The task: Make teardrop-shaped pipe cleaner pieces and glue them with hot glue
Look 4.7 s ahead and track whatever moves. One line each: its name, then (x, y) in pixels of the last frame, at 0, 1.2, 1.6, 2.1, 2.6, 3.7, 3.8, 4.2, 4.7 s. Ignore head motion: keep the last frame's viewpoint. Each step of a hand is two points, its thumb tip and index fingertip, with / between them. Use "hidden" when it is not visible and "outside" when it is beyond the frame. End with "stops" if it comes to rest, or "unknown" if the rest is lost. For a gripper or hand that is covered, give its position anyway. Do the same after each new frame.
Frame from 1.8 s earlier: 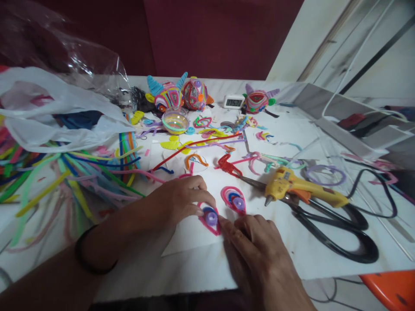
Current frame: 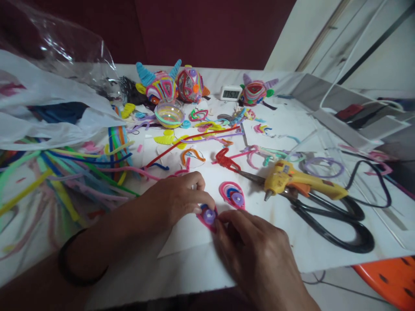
right hand: (221, 222)/(219, 230) (215, 221)/(219, 228) (218, 224)/(212, 224) (235, 237)/(219, 219) (241, 246)/(222, 222) (240, 239)/(221, 215) (240, 241)/(222, 216) (241, 240)/(220, 215) (240, 240)/(217, 218)

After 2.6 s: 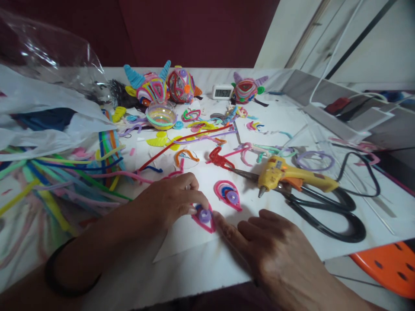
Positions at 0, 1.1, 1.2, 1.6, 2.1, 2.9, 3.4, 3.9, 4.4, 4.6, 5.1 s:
right hand: (237, 245)/(217, 222) (237, 238)/(216, 215) (236, 240)/(217, 216) (237, 238)/(215, 215) (237, 239)/(212, 219) (228, 209)/(220, 210) (211, 201)/(215, 207) (202, 209)/(213, 208) stops

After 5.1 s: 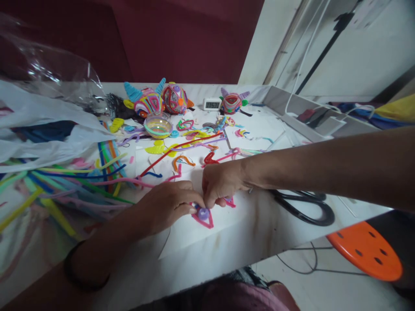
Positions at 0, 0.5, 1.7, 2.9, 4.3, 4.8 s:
left hand: (194, 205)/(203, 210) (193, 206)/(202, 212) (193, 204)/(202, 211) (191, 206)/(202, 201) (194, 206)/(206, 200) (191, 209)/(203, 205)
right hand: (202, 209)/(211, 207) (203, 209)/(212, 207) (205, 211)/(215, 209) (211, 204)/(217, 203) unknown

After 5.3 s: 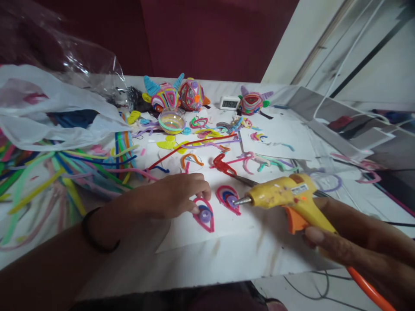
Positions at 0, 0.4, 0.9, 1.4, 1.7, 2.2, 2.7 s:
yellow hot glue gun: (293, 195) (283, 204) (272, 205) (267, 202) (262, 203) (260, 201) (266, 206)
right hand: (306, 238)/(287, 205) (284, 239)/(278, 219) (267, 231)/(266, 213) (265, 225)/(263, 213) (259, 223)/(258, 211) (261, 220)/(260, 211) (269, 230)/(265, 214)

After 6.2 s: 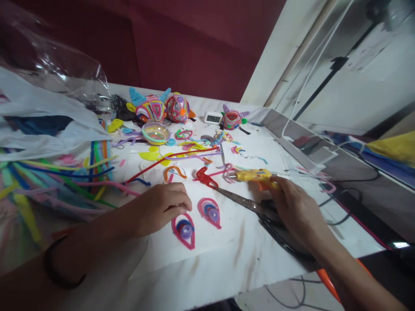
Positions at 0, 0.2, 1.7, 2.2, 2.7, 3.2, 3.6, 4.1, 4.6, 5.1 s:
large black-handled scissors: (266, 213) (266, 213) (267, 225) (267, 220) stops
left hand: (185, 206)/(190, 216) (186, 207)/(190, 216) (181, 241)/(194, 219) (183, 240)/(193, 224) (188, 219)/(194, 221) (193, 222)/(194, 232) (190, 225)/(191, 234) (189, 222)/(192, 233) stops
right hand: (273, 188)/(269, 180) (272, 191)/(271, 182) (280, 243)/(277, 218) (222, 260)/(211, 252) (203, 257)/(198, 258) (207, 264)/(193, 237) (208, 261)/(194, 238) (207, 259)/(195, 239) (209, 258)/(196, 239) (205, 257)/(194, 233)

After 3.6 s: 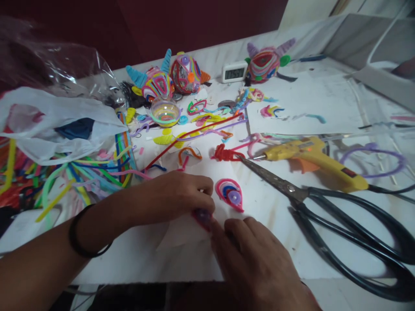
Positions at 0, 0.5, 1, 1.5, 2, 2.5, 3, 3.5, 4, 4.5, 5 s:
right hand: (221, 247)/(209, 220) (220, 244)/(210, 222) (222, 244)/(210, 222) (219, 241)/(209, 216) (226, 244)/(210, 216) (226, 245)/(211, 218) (229, 239)/(210, 216) (230, 239)/(215, 226) (223, 236)/(213, 231) (213, 217)/(212, 225) (216, 223)/(212, 228)

